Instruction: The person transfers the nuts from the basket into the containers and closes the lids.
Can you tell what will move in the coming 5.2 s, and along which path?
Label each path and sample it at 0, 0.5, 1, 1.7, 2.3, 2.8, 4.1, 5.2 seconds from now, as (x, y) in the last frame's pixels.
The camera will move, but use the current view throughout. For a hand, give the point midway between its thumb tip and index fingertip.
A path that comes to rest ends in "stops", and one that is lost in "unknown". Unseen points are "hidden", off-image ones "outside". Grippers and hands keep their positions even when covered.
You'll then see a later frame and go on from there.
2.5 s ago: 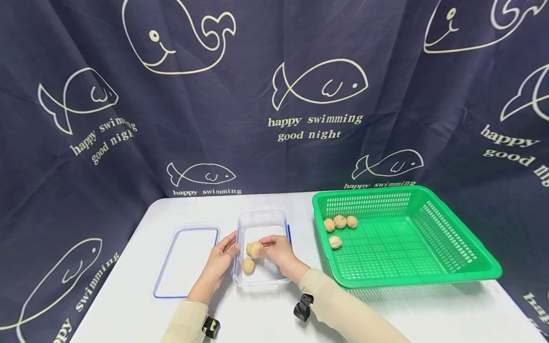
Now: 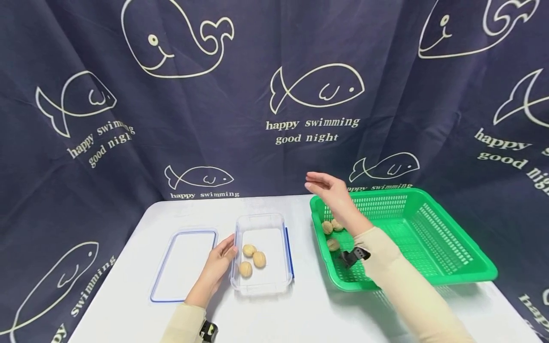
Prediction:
tan walnut: (349, 224) (349, 224) (349, 224) (349, 224) (349, 224) (350, 226) (338, 197) (286, 188)
right hand: (312, 180) (343, 185) (355, 197) (354, 211) (355, 224) (355, 227) (344, 196) (291, 188)

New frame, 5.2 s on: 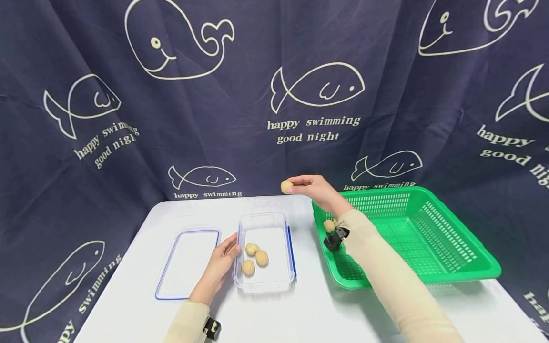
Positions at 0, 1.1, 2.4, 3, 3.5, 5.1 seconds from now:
tan walnut: (287, 187) (248, 212) (249, 234) stops
right hand: (292, 187) (252, 211) (253, 224) (247, 213) (263, 191) (344, 198)

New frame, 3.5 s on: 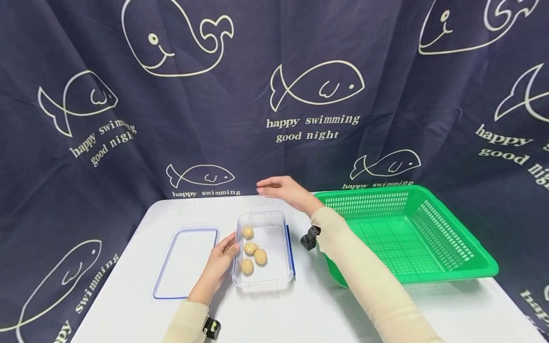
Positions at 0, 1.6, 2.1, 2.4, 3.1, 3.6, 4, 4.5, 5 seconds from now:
tan walnut: (339, 222) (339, 222) (339, 222) (339, 222) (340, 225) (342, 223) (343, 218) (339, 210) (330, 196)
right hand: (263, 190) (343, 197) (348, 212) (347, 217) (345, 225) (347, 223) (348, 219) (345, 210) (336, 197)

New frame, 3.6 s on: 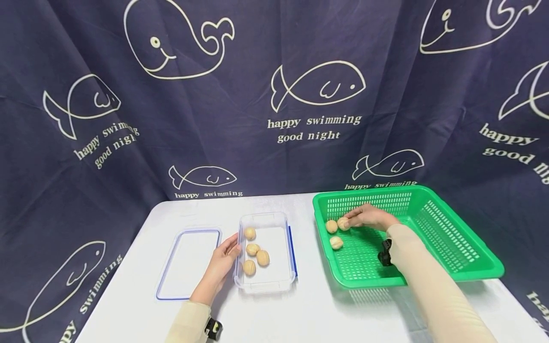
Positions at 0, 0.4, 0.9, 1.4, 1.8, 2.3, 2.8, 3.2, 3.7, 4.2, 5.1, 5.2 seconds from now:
tan walnut: (344, 224) (345, 219) (341, 211) (331, 197) (314, 193) (291, 192) (272, 200) (262, 207) (259, 220) (259, 225) (269, 249) (269, 249)
right hand: (349, 223) (350, 220) (347, 210) (338, 197) (321, 192) (298, 192) (279, 201) (267, 208) (264, 220) (263, 225) (261, 211) (261, 207)

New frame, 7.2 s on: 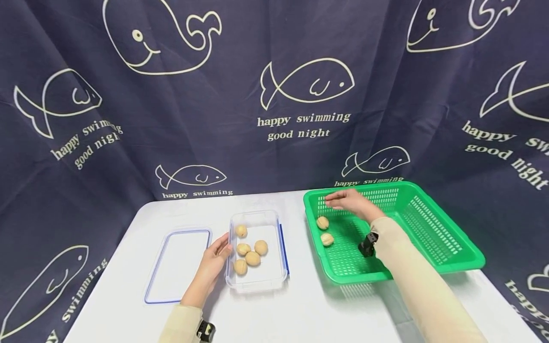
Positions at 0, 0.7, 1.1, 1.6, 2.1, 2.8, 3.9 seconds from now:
tan walnut: (323, 223) (323, 223) (322, 223) (323, 220) (328, 212) (318, 195) (266, 199)
right hand: (332, 202) (329, 221) (326, 224) (328, 221) (333, 212) (324, 195) (271, 200)

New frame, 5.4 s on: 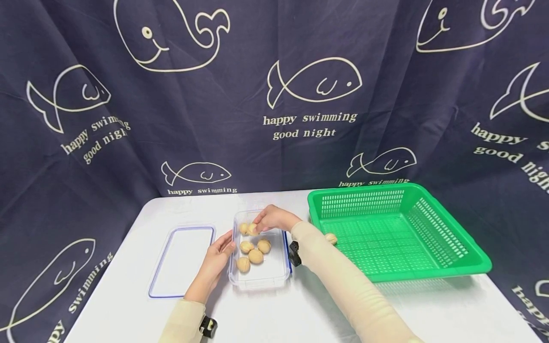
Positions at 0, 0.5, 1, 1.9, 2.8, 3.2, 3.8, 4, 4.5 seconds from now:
right hand: (259, 230) (262, 225) (264, 204) (320, 191) (339, 214) (338, 229) (337, 239) stops

